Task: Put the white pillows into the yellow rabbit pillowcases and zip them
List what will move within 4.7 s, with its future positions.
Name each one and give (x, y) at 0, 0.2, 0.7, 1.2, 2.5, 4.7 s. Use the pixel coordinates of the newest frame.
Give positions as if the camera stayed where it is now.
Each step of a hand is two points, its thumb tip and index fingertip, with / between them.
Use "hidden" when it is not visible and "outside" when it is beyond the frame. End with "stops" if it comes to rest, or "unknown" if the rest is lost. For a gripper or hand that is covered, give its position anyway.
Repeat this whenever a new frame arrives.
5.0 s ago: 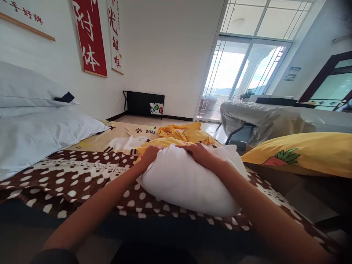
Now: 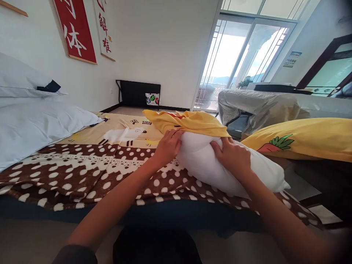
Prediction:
white pillow: (220, 165) (222, 163) (228, 168) (230, 167) (225, 152) (172, 183)
yellow rabbit pillowcase: (187, 123) (188, 123) (190, 126) (191, 124) (178, 125) (150, 138)
left hand: (178, 141)/(184, 131) (182, 138)/(185, 129) (176, 140)/(177, 142) (177, 133)/(182, 133) (185, 142)/(188, 144) (138, 133)/(138, 126)
right hand: (213, 141)/(220, 139) (214, 143)/(222, 141) (203, 149)/(217, 145) (202, 150)/(220, 146) (184, 144)/(186, 135) (178, 172)/(175, 156)

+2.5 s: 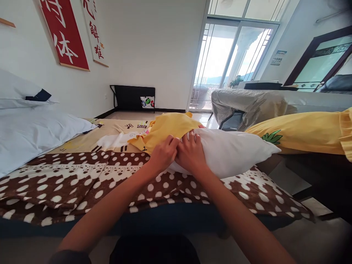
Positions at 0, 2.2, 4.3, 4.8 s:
white pillow: (215, 153) (158, 189) (154, 193) (157, 189)
yellow rabbit pillowcase: (168, 129) (140, 144) (158, 136) (152, 135)
left hand: (175, 145)/(178, 147) (126, 139)/(127, 131) (160, 150)/(150, 151) (153, 155)/(155, 153)
right hand: (175, 147)/(177, 138) (164, 177)/(161, 160) (152, 166)/(163, 174) unknown

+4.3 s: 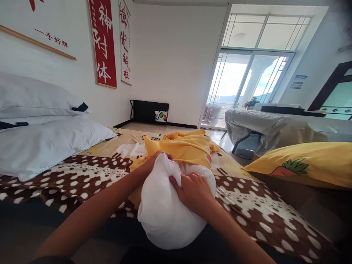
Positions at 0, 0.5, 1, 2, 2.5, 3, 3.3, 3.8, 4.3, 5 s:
white pillow: (173, 202) (175, 199) (176, 197) (180, 171) (186, 158) (198, 159) (196, 153) (195, 140) (176, 146) (158, 152)
yellow rabbit pillowcase: (179, 150) (175, 149) (176, 150) (179, 141) (174, 132) (205, 94) (196, 98) (197, 105) (207, 91) (157, 176)
left hand: (181, 163)/(171, 163) (174, 166)/(176, 165) (172, 177)/(174, 171) (165, 155)/(160, 158) (163, 153)/(161, 159) (224, 104)/(221, 109) (214, 96)/(213, 100) (192, 104)/(190, 110) (219, 98)/(213, 115) (126, 155)/(126, 155)

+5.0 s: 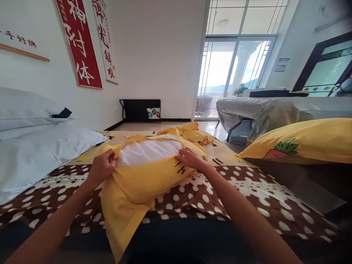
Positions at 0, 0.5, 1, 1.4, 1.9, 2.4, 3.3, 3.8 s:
white pillow: (150, 153) (141, 145) (161, 153) (159, 138) (164, 160) (166, 165) (173, 172) (169, 164)
yellow rabbit pillowcase: (151, 177) (165, 162) (176, 185) (175, 171) (175, 143) (174, 145) (182, 142) (180, 142)
left hand: (115, 161)/(115, 161) (143, 159)/(142, 154) (136, 162)/(129, 167) (128, 131)/(119, 135) (129, 154)/(125, 157) (128, 167)/(124, 169) (135, 144)/(137, 144) (138, 146)/(140, 148)
right hand: (175, 156)/(179, 157) (168, 128)/(174, 131) (197, 155)/(211, 154) (211, 122)/(220, 131) (197, 158)/(204, 162) (205, 168)/(207, 171) (217, 168)/(211, 171) (204, 162)/(200, 162)

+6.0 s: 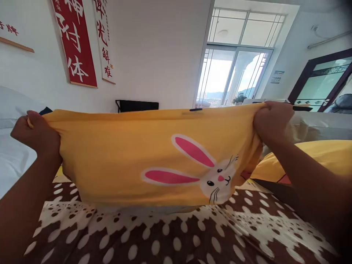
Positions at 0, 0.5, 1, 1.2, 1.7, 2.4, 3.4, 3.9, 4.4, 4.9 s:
white pillow: (159, 210) (174, 206) (182, 208) (180, 227) hidden hidden hidden hidden (179, 227) (182, 224)
yellow rabbit pillowcase: (159, 158) (176, 165) (175, 166) (175, 177) (172, 188) (179, 190) (174, 189) (174, 183) (180, 174) (187, 170)
left hand: (36, 117)/(37, 124) (106, 156)/(103, 156) (124, 147)/(120, 147) (123, 146)/(116, 146) (126, 152)/(116, 156) (107, 144)/(99, 140) (85, 130)/(82, 150) unknown
right hand: (261, 113)/(254, 114) (264, 135)/(259, 136) (164, 135)/(161, 119) (137, 124)/(146, 135) (102, 147)/(105, 156) (126, 149)/(125, 150) (124, 158)/(118, 154) (124, 133)/(129, 131) (134, 126)/(127, 118) (118, 130)/(131, 135)

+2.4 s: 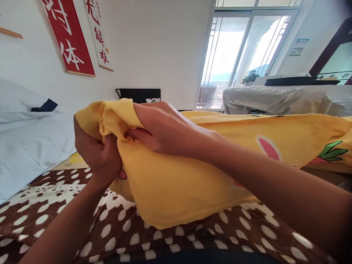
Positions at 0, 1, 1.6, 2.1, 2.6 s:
yellow rabbit pillowcase: (193, 169) (187, 168) (186, 162) (191, 155) (198, 150)
left hand: (114, 126)/(105, 122) (88, 110)/(89, 132) unknown
right hand: (134, 130)/(133, 130) (133, 140)/(126, 135) (131, 111)/(135, 110) (140, 105)/(132, 97) (123, 110)/(137, 116)

